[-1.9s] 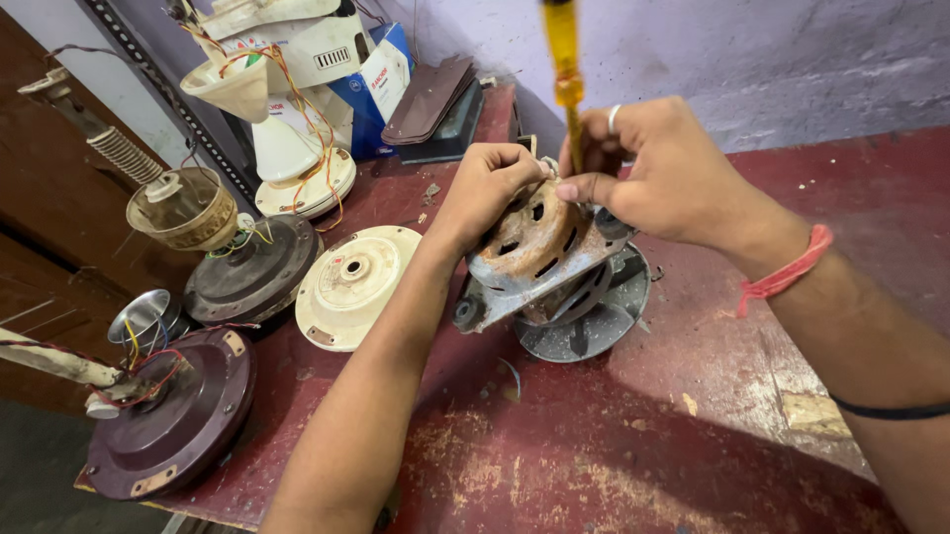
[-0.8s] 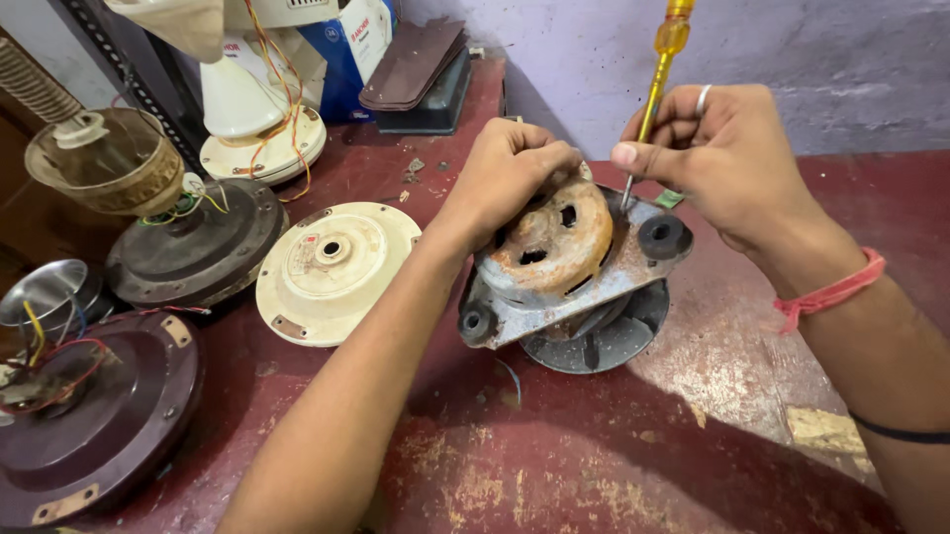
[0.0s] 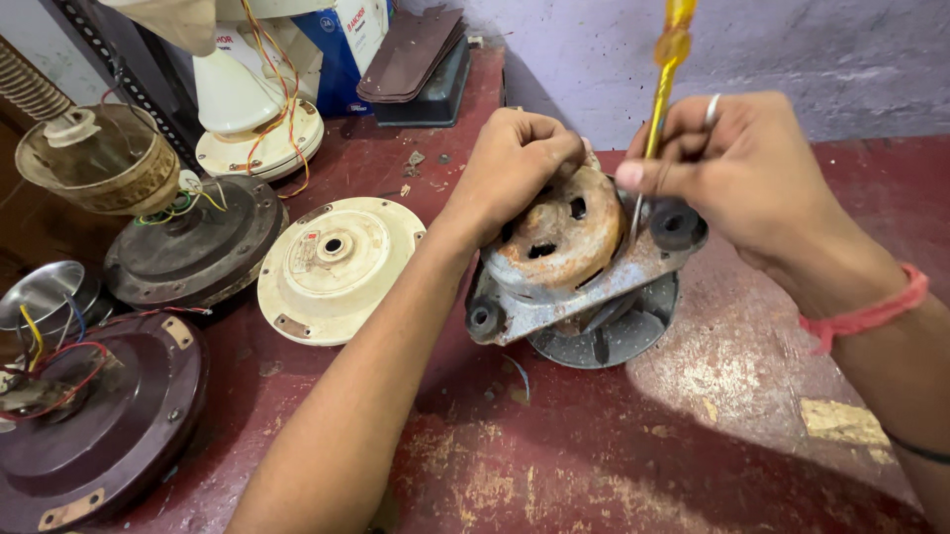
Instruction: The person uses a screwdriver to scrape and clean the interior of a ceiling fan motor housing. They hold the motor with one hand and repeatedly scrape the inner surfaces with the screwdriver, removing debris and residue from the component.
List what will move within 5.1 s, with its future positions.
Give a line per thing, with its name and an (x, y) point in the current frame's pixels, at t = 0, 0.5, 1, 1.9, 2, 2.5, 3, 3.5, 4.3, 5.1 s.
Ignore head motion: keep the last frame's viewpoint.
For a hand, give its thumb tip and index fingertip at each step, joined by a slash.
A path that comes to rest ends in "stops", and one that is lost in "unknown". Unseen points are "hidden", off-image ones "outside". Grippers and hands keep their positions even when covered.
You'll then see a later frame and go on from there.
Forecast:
yellow-handled screwdriver: (667, 74) (667, 97) (713, 77) (894, 21) (908, 69) (836, 148) (825, 147) (766, 191) outside (705, 43)
left hand: (577, 145)/(577, 172) (577, 143)/(574, 173) (576, 144)/(578, 171) (576, 145)/(571, 174) (576, 146)/(568, 174) (573, 148)/(563, 173) (567, 147)/(570, 171) (575, 142)/(573, 170) (568, 137)/(568, 164) (564, 142)/(553, 167)
right hand: (624, 174)/(630, 164) (624, 195)/(624, 187) (634, 175)/(641, 161) (801, 52)/(839, 35) (852, 80)/(896, 64) (817, 139)/(816, 140) (801, 143)/(799, 150) (719, 147)/(715, 150) outside (656, 118)/(643, 138)

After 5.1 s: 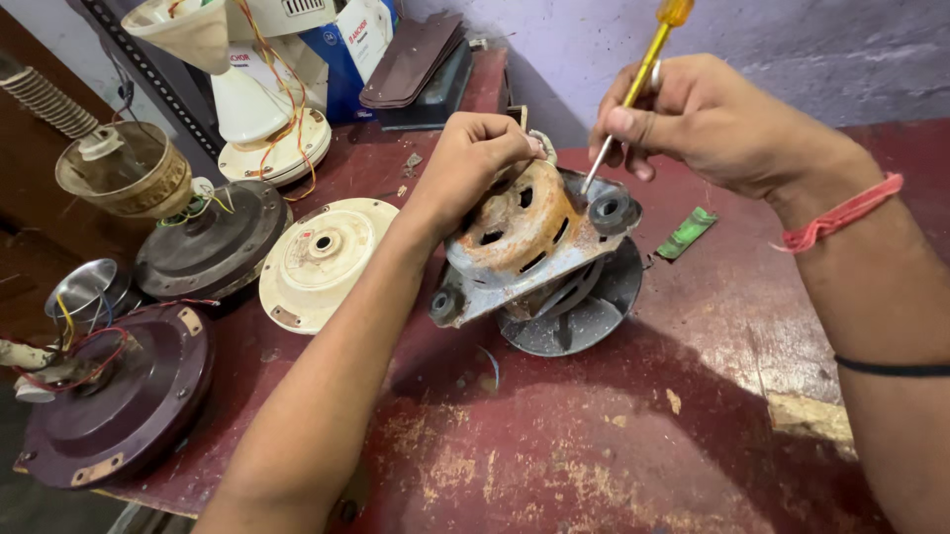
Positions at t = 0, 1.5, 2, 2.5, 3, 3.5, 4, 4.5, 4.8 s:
yellow-handled screwdriver: (655, 47) (593, 49) (592, 51) (591, 57) (585, 57) (602, 49) (586, 57) (703, 6) outside
left hand: (530, 147)/(520, 172) (536, 146)/(531, 167) (535, 149)/(526, 172) (535, 146)/(526, 169) (532, 148)/(526, 171) (537, 146)/(530, 168) (535, 145)/(536, 165) (529, 146)/(535, 164) (522, 126)/(521, 146)
right hand: (612, 122)/(604, 142) (566, 142)/(574, 133) (571, 142)/(571, 134) (567, 144)/(567, 133) (570, 147)/(569, 133) (569, 139)/(567, 128) (576, 149)/(571, 138) (627, 30)/(624, 36) outside

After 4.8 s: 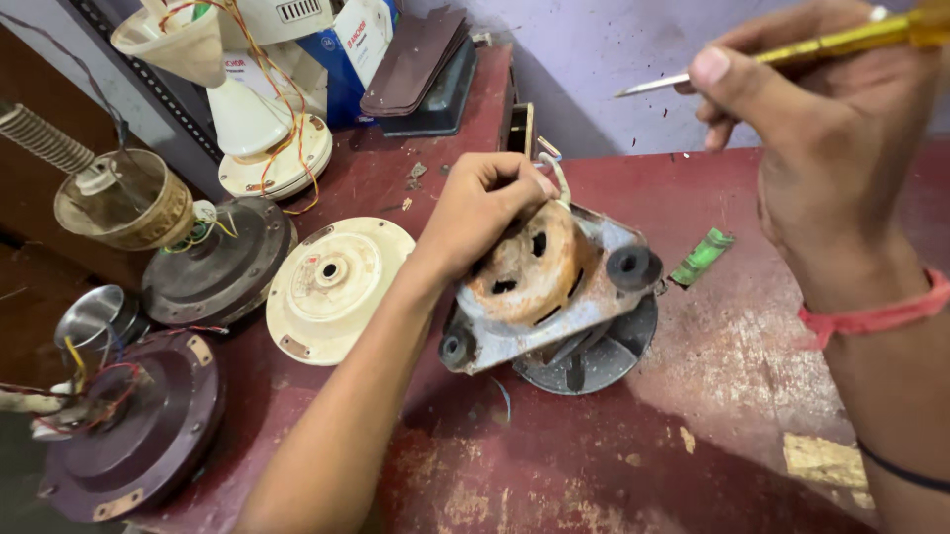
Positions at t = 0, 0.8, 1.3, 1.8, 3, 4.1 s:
yellow-handled screwdriver: (831, 44) (876, 409) (679, 384) (712, 359) (706, 367) (696, 375)
rusty fan motor with mounting plate: (548, 291) (579, 267) (576, 285) (573, 294) (574, 298) (578, 290)
left hand: (544, 187)/(542, 204) (578, 177)/(568, 178) (579, 205)/(569, 206) (581, 215)/(569, 215) (578, 220)/(570, 222) (582, 211)/(568, 214)
right hand: (715, 51)/(719, 65) (703, 308)/(727, 304) (635, 323)/(649, 288) (650, 299)/(654, 263) (649, 310)/(652, 271) (653, 299)/(654, 268)

